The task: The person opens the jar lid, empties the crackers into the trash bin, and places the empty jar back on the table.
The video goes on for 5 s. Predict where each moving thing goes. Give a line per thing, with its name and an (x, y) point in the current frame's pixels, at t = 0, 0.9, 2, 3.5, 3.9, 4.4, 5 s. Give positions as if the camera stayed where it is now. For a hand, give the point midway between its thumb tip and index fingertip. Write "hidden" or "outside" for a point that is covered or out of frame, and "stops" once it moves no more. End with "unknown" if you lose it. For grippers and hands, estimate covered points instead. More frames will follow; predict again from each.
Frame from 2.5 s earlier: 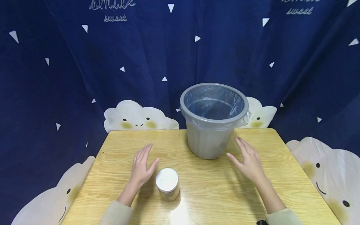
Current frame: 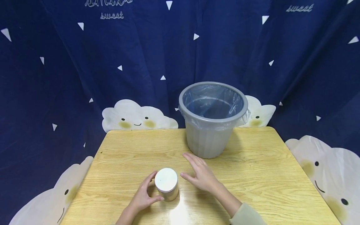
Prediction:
right hand: (183, 163) (172, 176) (167, 183) stops

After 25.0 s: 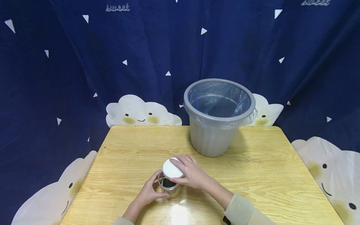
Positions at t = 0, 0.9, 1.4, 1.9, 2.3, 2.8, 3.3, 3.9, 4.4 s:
white round jar lid: (174, 169) (188, 160) (196, 159) (207, 158) (214, 159) (222, 159) (229, 159) (240, 158) (247, 159)
right hand: (172, 169) (186, 161) (194, 160) (205, 158) (212, 159) (221, 159) (227, 159) (238, 157) (246, 158)

